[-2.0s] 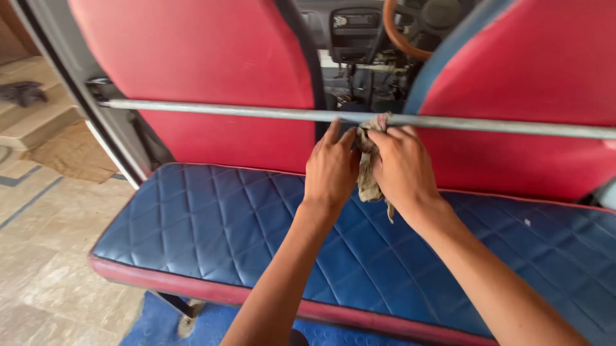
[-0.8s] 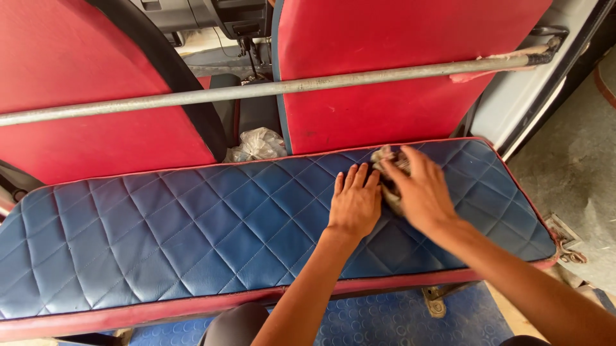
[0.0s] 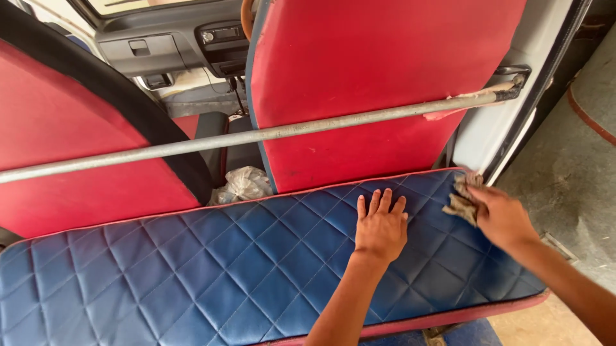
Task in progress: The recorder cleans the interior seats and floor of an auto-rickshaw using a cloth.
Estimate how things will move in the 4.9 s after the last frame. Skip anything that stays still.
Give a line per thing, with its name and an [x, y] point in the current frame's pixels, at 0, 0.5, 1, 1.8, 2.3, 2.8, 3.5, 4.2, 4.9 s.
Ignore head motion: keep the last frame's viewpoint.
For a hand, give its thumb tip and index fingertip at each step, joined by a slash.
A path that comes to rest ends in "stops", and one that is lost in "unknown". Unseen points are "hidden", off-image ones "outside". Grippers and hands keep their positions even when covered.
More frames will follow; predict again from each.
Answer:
dirty beige cleaning cloth: [465, 199] [464, 203] [523, 266] [506, 247] [446, 178] [386, 184] [331, 177] [383, 179] [327, 199]
left hand: [404, 216]/[400, 197] [408, 217]/[403, 199] [407, 219]/[400, 201] [404, 216]/[398, 197] [405, 217]/[400, 199] [378, 210]/[381, 200] [340, 212]/[338, 198] [328, 207]/[333, 195] [291, 224]/[292, 214]
right hand: [479, 208]/[467, 190] [472, 211]/[461, 184] [525, 285]/[527, 282] [502, 260]/[501, 263] [451, 186]/[446, 178] [392, 192]/[386, 185] [339, 197]/[332, 188] [392, 185]/[381, 168] [338, 199]/[334, 193]

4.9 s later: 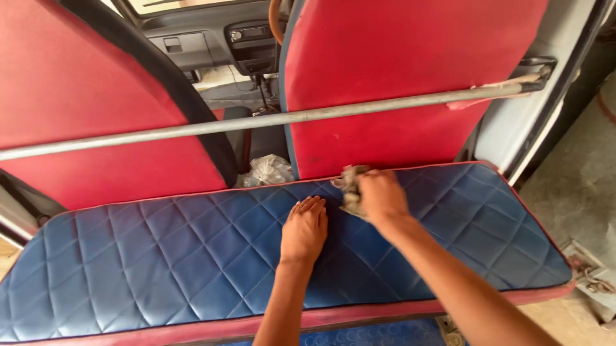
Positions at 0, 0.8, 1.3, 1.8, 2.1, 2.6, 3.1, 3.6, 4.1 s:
dirty beige cleaning cloth: [352, 188] [402, 204] [348, 243] [385, 232] [362, 263] [392, 266] [348, 219] [272, 210] [290, 195]
left hand: [319, 208]/[319, 200] [333, 219]/[325, 199] [334, 222]/[328, 197] [344, 218]/[329, 197] [342, 220]/[327, 197] [344, 221]/[328, 198] [314, 224]/[309, 207] [261, 231]/[257, 215] [255, 232]/[251, 215]
right hand: [363, 188]/[359, 183] [414, 215]/[420, 210] [355, 251]/[356, 238] [385, 243]/[393, 238] [373, 276]/[369, 253] [395, 280]/[405, 268] [358, 230]/[362, 213] [270, 234]/[267, 222] [285, 212]/[291, 205]

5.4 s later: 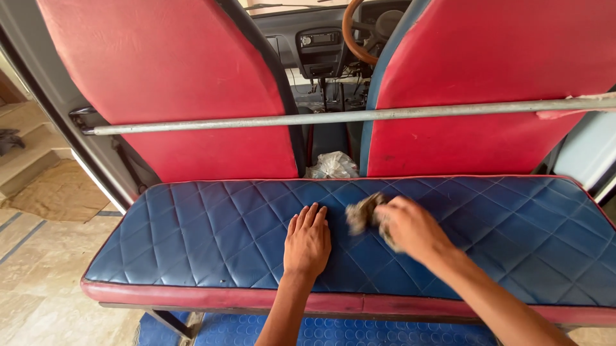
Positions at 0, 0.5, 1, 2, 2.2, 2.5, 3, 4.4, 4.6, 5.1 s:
dirty beige cleaning cloth: [368, 215] [336, 200] [328, 226] [280, 242] [272, 211] [269, 189] [250, 240] [211, 261] [201, 261] [170, 262]
left hand: [324, 223]/[321, 207] [325, 223]/[322, 208] [305, 230]/[300, 212] [263, 238]/[264, 215] [259, 234]/[252, 216] [256, 229]/[252, 212] [240, 240]/[244, 214] [208, 239]/[210, 217] [207, 246]/[212, 223] [159, 254]/[167, 235]
right hand: [383, 220]/[379, 216] [345, 213]/[341, 205] [338, 250]/[329, 235] [297, 264]/[284, 253] [290, 216]/[284, 213] [283, 189]/[279, 184] [267, 261]/[252, 249] [226, 280]/[214, 274] [212, 275]/[206, 276] [182, 264]/[177, 268]

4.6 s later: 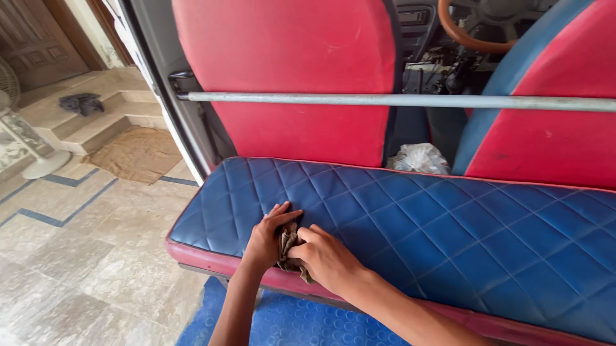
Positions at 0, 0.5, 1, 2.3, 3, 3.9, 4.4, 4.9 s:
dirty beige cleaning cloth: [290, 246] [258, 241] [263, 247] [212, 235] [246, 165] [264, 171] [323, 198] [322, 189]
left hand: [290, 230]/[297, 207] [246, 232]/[254, 214] [241, 225]/[246, 215] [184, 222]/[200, 217] [221, 231]/[191, 219] [263, 206]/[241, 191] stops
right hand: [300, 262]/[294, 262] [270, 246]/[264, 248] [290, 252]/[272, 251] [225, 240]/[216, 234] [266, 156]/[260, 151] [277, 181]/[276, 171] [341, 193]/[331, 190] [337, 203]/[333, 191]

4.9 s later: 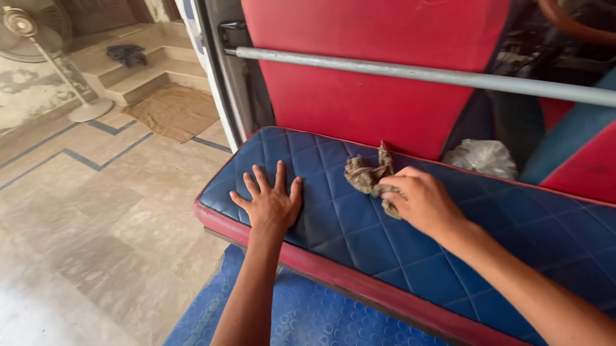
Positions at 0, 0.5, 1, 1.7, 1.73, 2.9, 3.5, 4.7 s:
dirty beige cleaning cloth: [372, 177] [383, 214] [378, 174] [445, 209] [445, 208] outside outside outside
left hand: [301, 181]/[281, 162] [310, 184]/[290, 165] [380, 209]/[355, 182] [378, 211]/[355, 183] [379, 211]/[355, 182] [392, 344]/[381, 319] outside outside
right hand: [386, 194]/[383, 180] [406, 237]/[399, 220] [398, 180]/[390, 170] [467, 228]/[463, 211] [466, 228]/[462, 210] outside/[396, 330] outside outside

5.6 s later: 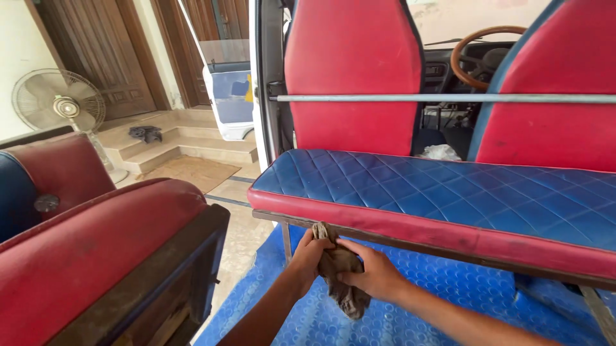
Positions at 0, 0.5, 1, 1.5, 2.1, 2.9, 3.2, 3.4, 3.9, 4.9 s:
dirty beige cleaning cloth: [339, 269] [316, 212] [276, 189] [275, 189] [272, 191] [322, 205] [328, 201] [324, 199] [390, 222] [435, 226]
left hand: [329, 241]/[329, 228] [276, 211]/[269, 198] [260, 196]/[255, 195] [267, 192]/[254, 194] [259, 195]/[249, 198] [298, 203]/[286, 200] [312, 201]/[300, 198] [308, 202]/[294, 199] [343, 211]/[338, 202] [402, 233]/[397, 204]
right hand: [335, 281]/[333, 241] [324, 217]/[312, 199] [264, 217]/[251, 199] [264, 217]/[253, 205] [259, 220]/[246, 203] [319, 233]/[307, 224] [322, 233]/[311, 213] [315, 230]/[303, 209] [389, 240]/[361, 225] [429, 243]/[408, 229]

